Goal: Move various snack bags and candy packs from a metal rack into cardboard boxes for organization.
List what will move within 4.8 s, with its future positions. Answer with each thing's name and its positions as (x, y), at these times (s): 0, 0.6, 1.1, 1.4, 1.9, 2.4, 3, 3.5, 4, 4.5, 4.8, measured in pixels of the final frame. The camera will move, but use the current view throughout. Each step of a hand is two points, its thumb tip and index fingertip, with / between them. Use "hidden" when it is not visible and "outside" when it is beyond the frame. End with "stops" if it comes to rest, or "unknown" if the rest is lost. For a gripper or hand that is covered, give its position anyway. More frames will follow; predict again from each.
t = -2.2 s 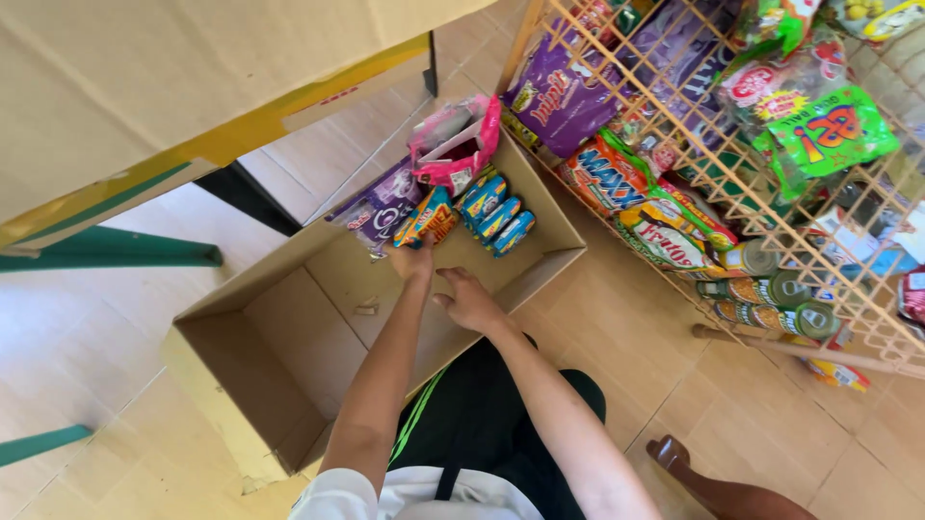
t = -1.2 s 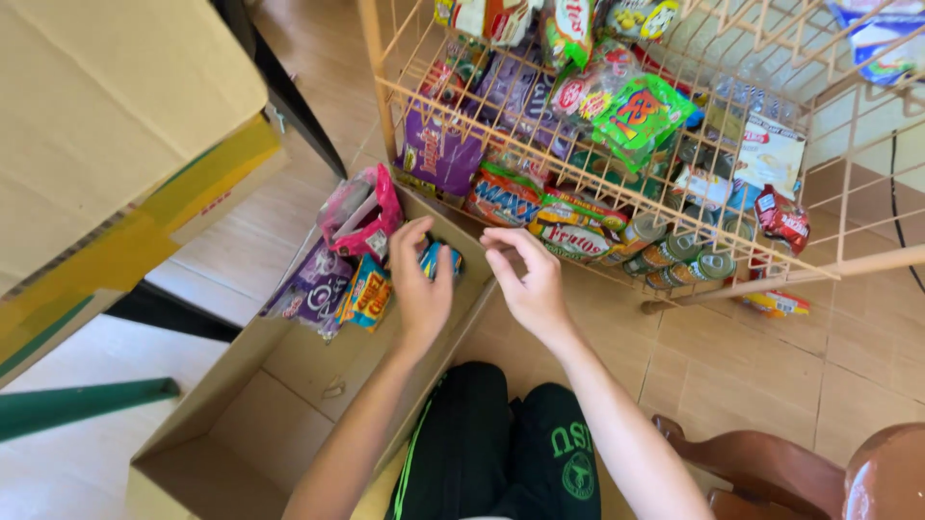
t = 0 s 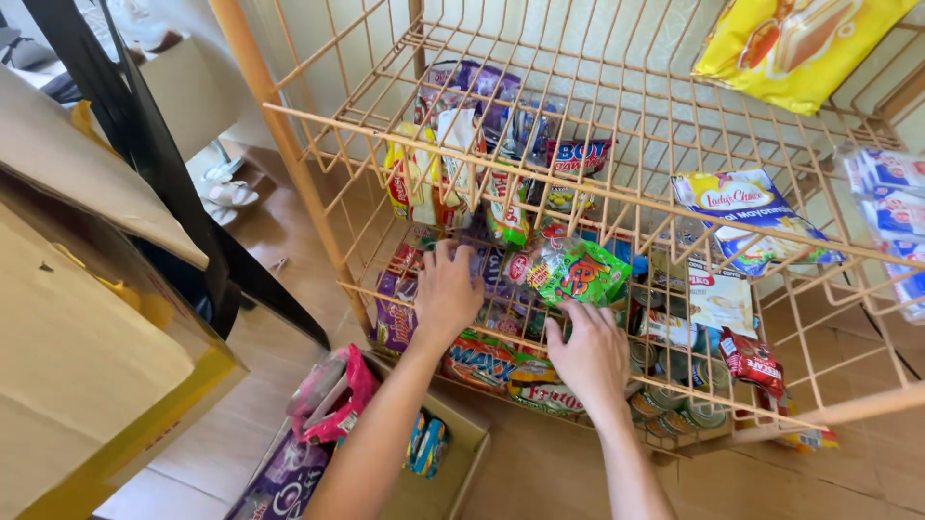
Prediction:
green Frutos candy bag: (507, 205) (507, 205) (507, 205) (507, 205) (507, 205) (493, 239) (487, 287) (482, 277) (458, 267) (470, 256) (466, 294)
orange and white biscuit pack: (458, 166) (458, 166) (458, 166) (458, 166) (458, 166) (458, 166) (474, 189) (516, 210) (535, 261) (553, 307) (566, 339)
left hand: (475, 281)/(469, 253) (488, 296)/(473, 258) (487, 308)/(474, 269) (488, 315)/(473, 272) (487, 317)/(475, 263) (489, 317)/(447, 248) (493, 315)/(471, 266) (484, 318)/(466, 269) (467, 301)/(445, 266) (477, 298)/(455, 258) (478, 344)/(448, 301)
right hand: (548, 321)/(562, 306) (542, 325)/(557, 318) (534, 337)/(547, 330) (530, 342)/(542, 338) (495, 281)/(509, 273) (492, 262)/(499, 250) (456, 235)/(475, 199) (490, 250)/(515, 218) (538, 293)/(563, 261) (603, 299)/(599, 292) (625, 331)/(612, 319)

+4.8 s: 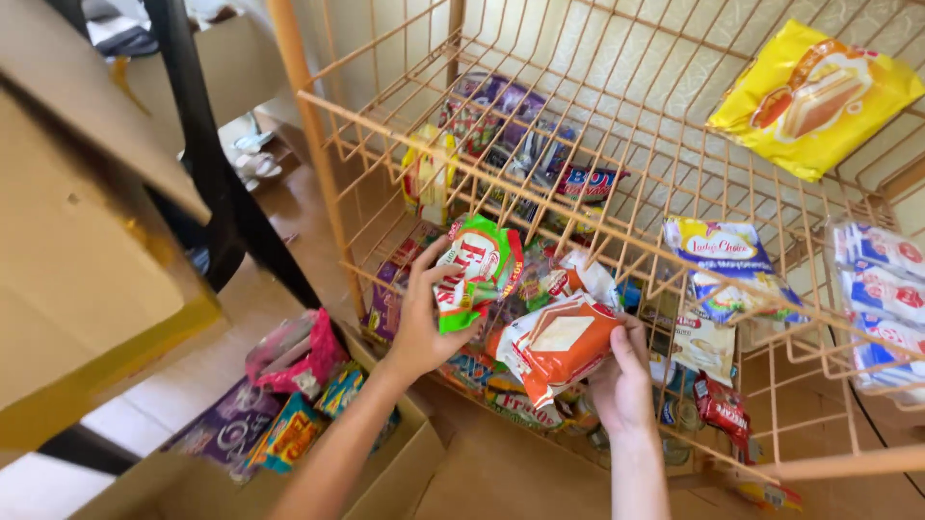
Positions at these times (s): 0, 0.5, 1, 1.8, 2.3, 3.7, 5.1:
green Frutos candy bag: (477, 270) (366, 517) outside outside outside outside (270, 505)
orange and white biscuit pack: (561, 341) (533, 477) outside outside outside outside (341, 477)
left hand: (481, 321)/(460, 271) outside/(358, 464) outside outside outside outside (332, 519)/(296, 442)
right hand: (626, 331)/(614, 320) (594, 458)/(556, 426) outside/(424, 518) outside outside/(405, 510) outside/(467, 493) (340, 481)/(372, 406)

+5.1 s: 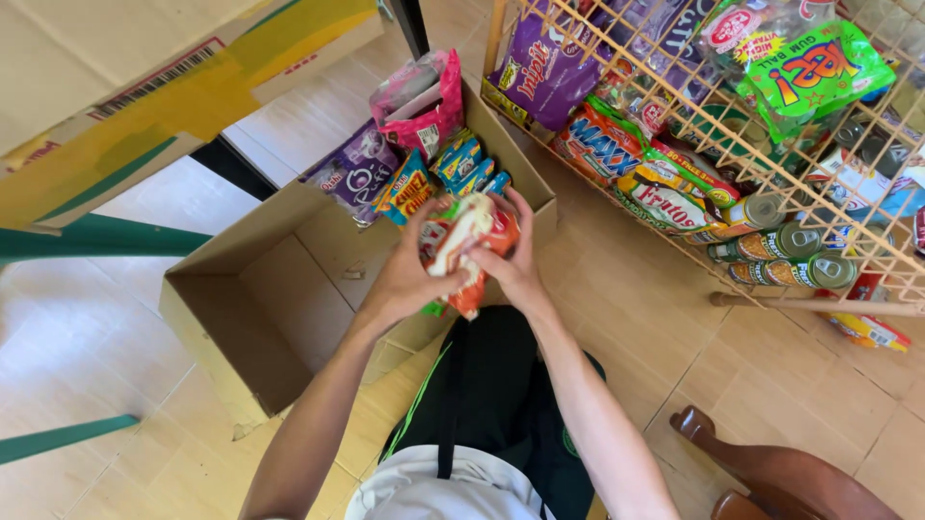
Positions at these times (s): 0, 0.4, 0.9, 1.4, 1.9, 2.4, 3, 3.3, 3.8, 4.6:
green Frutos candy bag: (438, 243) (426, 175) (436, 182) (416, 209) stops
orange and white biscuit pack: (471, 248) (450, 200) (452, 217) (439, 222) (436, 202) hidden hidden hidden hidden (449, 249)
yellow Rebisco biscuit pack: hidden hidden hidden hidden hidden outside outside outside outside (663, 63)
left hand: (468, 280)/(434, 200) (446, 220)/(414, 161) (448, 241)/(431, 187) (456, 251)/(475, 233) (446, 236)/(467, 216) (500, 174)/(511, 144) outside outside outside (630, 76)/(626, 45)
right hand: (476, 250)/(513, 189) (462, 209)/(492, 176) (475, 233)/(477, 222) (472, 237)/(472, 218) (466, 240)/(467, 224) (519, 194)/(521, 181) (694, 80)/(703, 67) outside outside (691, 152)/(763, 118)

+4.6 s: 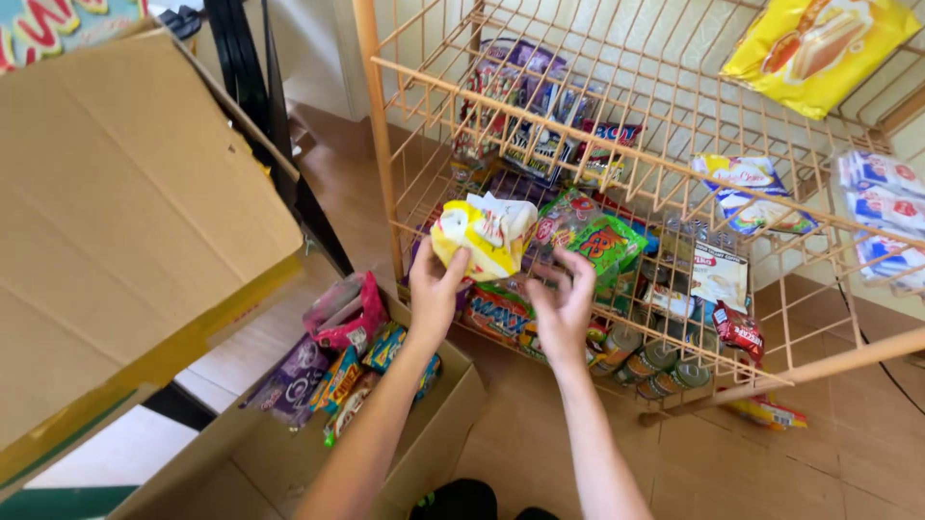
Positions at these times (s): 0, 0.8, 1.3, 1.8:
yellow Rebisco biscuit pack: (483, 237) (424, 351) (406, 404) (414, 404)
left hand: (465, 250)/(458, 232) (359, 378)/(376, 350) (402, 428)/(381, 412) (422, 439)/(394, 399)
right hand: (524, 284)/(556, 253) (459, 357)/(473, 320) (439, 394)/(421, 360) (442, 394)/(433, 377)

